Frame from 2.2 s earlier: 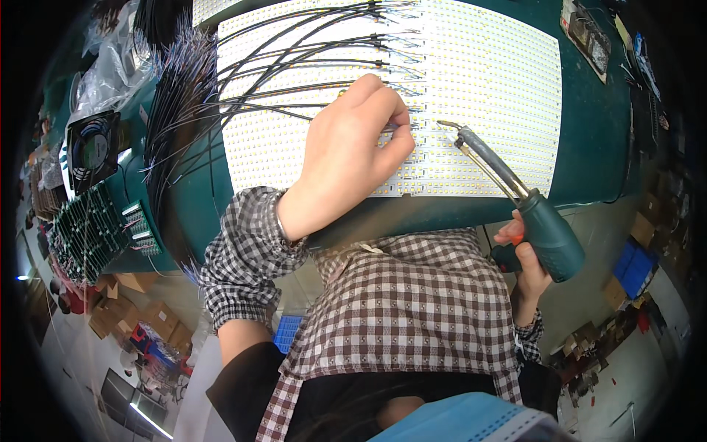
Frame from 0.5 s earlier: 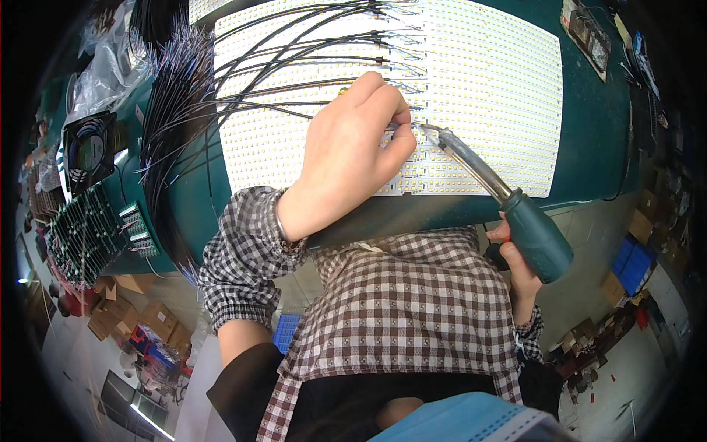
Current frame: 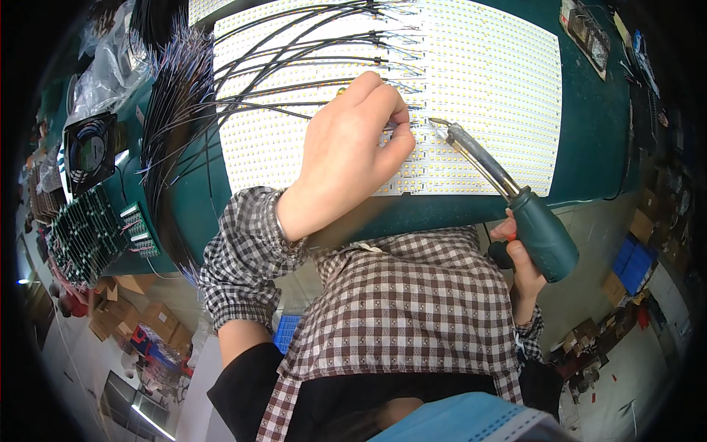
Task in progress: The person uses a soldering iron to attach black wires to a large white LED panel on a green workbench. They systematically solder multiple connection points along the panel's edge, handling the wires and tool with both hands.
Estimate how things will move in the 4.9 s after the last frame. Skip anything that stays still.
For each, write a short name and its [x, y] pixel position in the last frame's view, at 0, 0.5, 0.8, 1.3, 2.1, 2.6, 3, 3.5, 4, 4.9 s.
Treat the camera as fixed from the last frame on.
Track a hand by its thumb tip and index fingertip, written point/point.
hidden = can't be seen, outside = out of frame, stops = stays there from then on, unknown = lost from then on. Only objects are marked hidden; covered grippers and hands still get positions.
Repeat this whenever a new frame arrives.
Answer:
green soldering gun: [526, 203] [531, 202] [531, 203] [523, 205] [517, 204] [524, 206] [550, 193] [559, 186] [557, 187] [558, 201]
black wire: hidden hidden hidden hidden hidden hidden hidden hidden [149, 157] [259, 119]
right hand: [508, 243]/[512, 206] [515, 243]/[512, 207] [513, 243]/[511, 208] [506, 243]/[509, 210] [489, 243]/[520, 203] [505, 244]/[510, 210] [538, 236]/[533, 199] [547, 226]/[543, 193] [548, 227]/[540, 193] [547, 239]/[538, 203]

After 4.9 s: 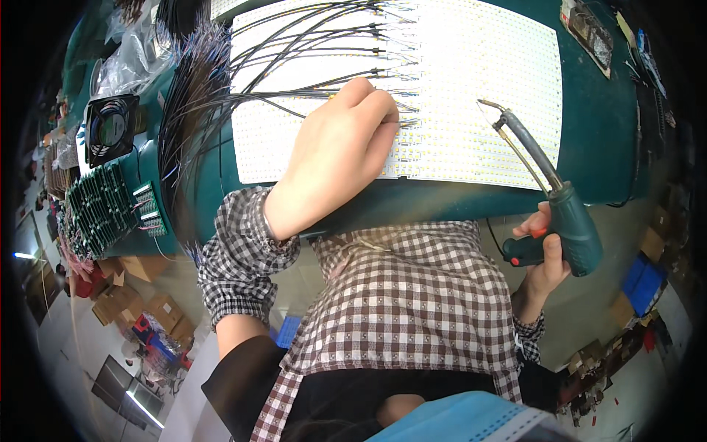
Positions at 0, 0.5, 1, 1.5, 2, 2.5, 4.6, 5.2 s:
green soldering gun: [563, 197] [559, 199] [552, 202] [548, 206] [545, 207] [529, 213] stops
black wire: [271, 103] [279, 105] [284, 104] [287, 102] [289, 98] [288, 97] hidden [290, 96]
left hand: [385, 122]/[386, 116] [397, 130]/[393, 128] stops
right hand: [553, 235]/[544, 200] [543, 240]/[542, 204] [540, 242]/[536, 203] [532, 246]/[534, 206] [528, 249]/[531, 208] [506, 256]/[507, 225] [488, 254]/[520, 212] [490, 254]/[524, 212]

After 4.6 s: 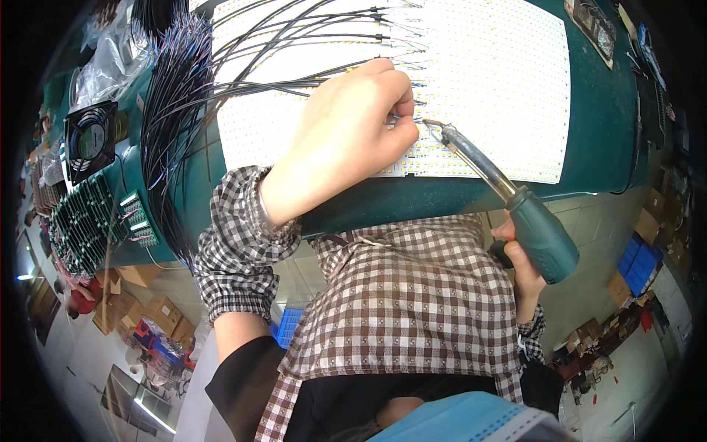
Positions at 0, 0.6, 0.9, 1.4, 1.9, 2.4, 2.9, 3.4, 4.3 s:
green soldering gun: [523, 202] [527, 202] [522, 202] [529, 201] [539, 200] [536, 203] [528, 205] [523, 206] hidden
right hand: [492, 246]/[523, 202] [494, 245]/[527, 202] [492, 245]/[519, 204] [506, 241]/[510, 220] [522, 241]/[520, 199] [518, 245]/[518, 203] [499, 247]/[523, 206] [493, 247]/[513, 211] unknown

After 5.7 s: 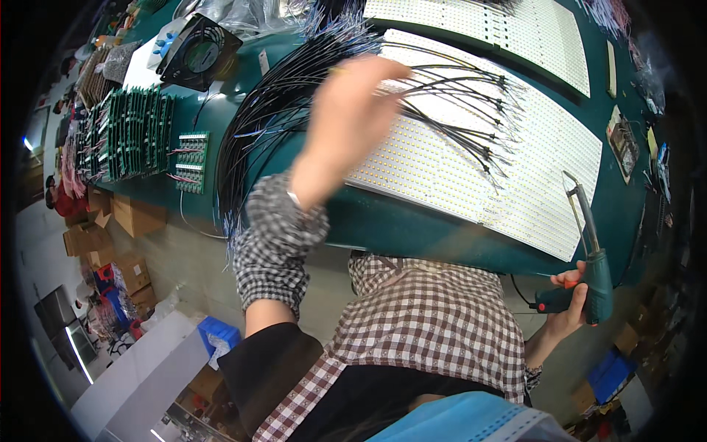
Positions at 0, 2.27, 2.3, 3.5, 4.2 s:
green soldering gun: [597, 260] [569, 276] [569, 276] hidden [559, 277]
left hand: [399, 98]/[407, 83] [473, 186]/[470, 181] [473, 186]/[470, 181] [474, 190]/[475, 186] [473, 191]/[475, 187]
right hand: [580, 286]/[582, 264] [553, 302]/[553, 277] [553, 302]/[553, 277] unknown

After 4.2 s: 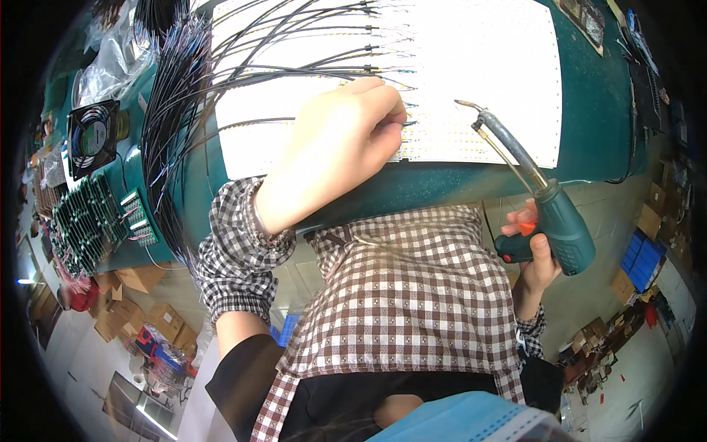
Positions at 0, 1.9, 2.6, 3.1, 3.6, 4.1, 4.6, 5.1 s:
green soldering gun: [549, 193] [517, 202] [520, 202] [518, 201] [514, 201] [522, 201] [537, 198] [533, 200]
right hand: [534, 236]/[531, 195] [488, 245]/[513, 204] [488, 244]/[512, 206] [489, 243]/[517, 203] [487, 243]/[512, 203] [491, 243]/[527, 200] [516, 240]/[518, 203] [515, 244]/[513, 209]

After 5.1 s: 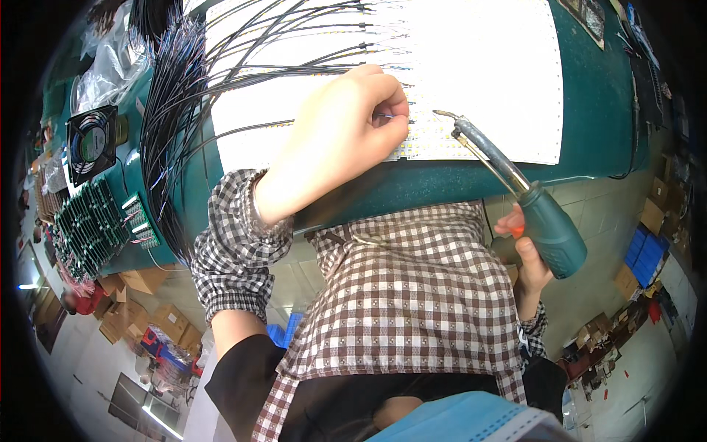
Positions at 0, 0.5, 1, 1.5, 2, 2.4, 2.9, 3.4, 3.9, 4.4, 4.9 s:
green soldering gun: [534, 197] [525, 201] [521, 201] [518, 201] [516, 200] [522, 201] [549, 186] [585, 165] [586, 161] [576, 180] [558, 197]
black wire: hidden hidden hidden hidden hidden hidden hidden hidden [144, 126] [238, 114] [254, 111]
left hand: [396, 117]/[393, 111] [396, 117]/[392, 112] [396, 117]/[393, 111] [394, 118]/[392, 111] [394, 119]/[393, 111] [396, 119]/[393, 110] [400, 126]/[397, 114] [178, 71]/[172, 64] outside [378, 119]/[377, 113] [386, 129]/[383, 126]
right hand: [516, 241]/[514, 206] [506, 243]/[510, 216] [490, 244]/[526, 198] [489, 244]/[517, 202] [487, 243]/[511, 205] [492, 244]/[522, 201] [536, 226]/[530, 198] [572, 198]/[569, 169] [577, 199]/[573, 168] [557, 224]/[557, 185] [544, 237]/[540, 197]

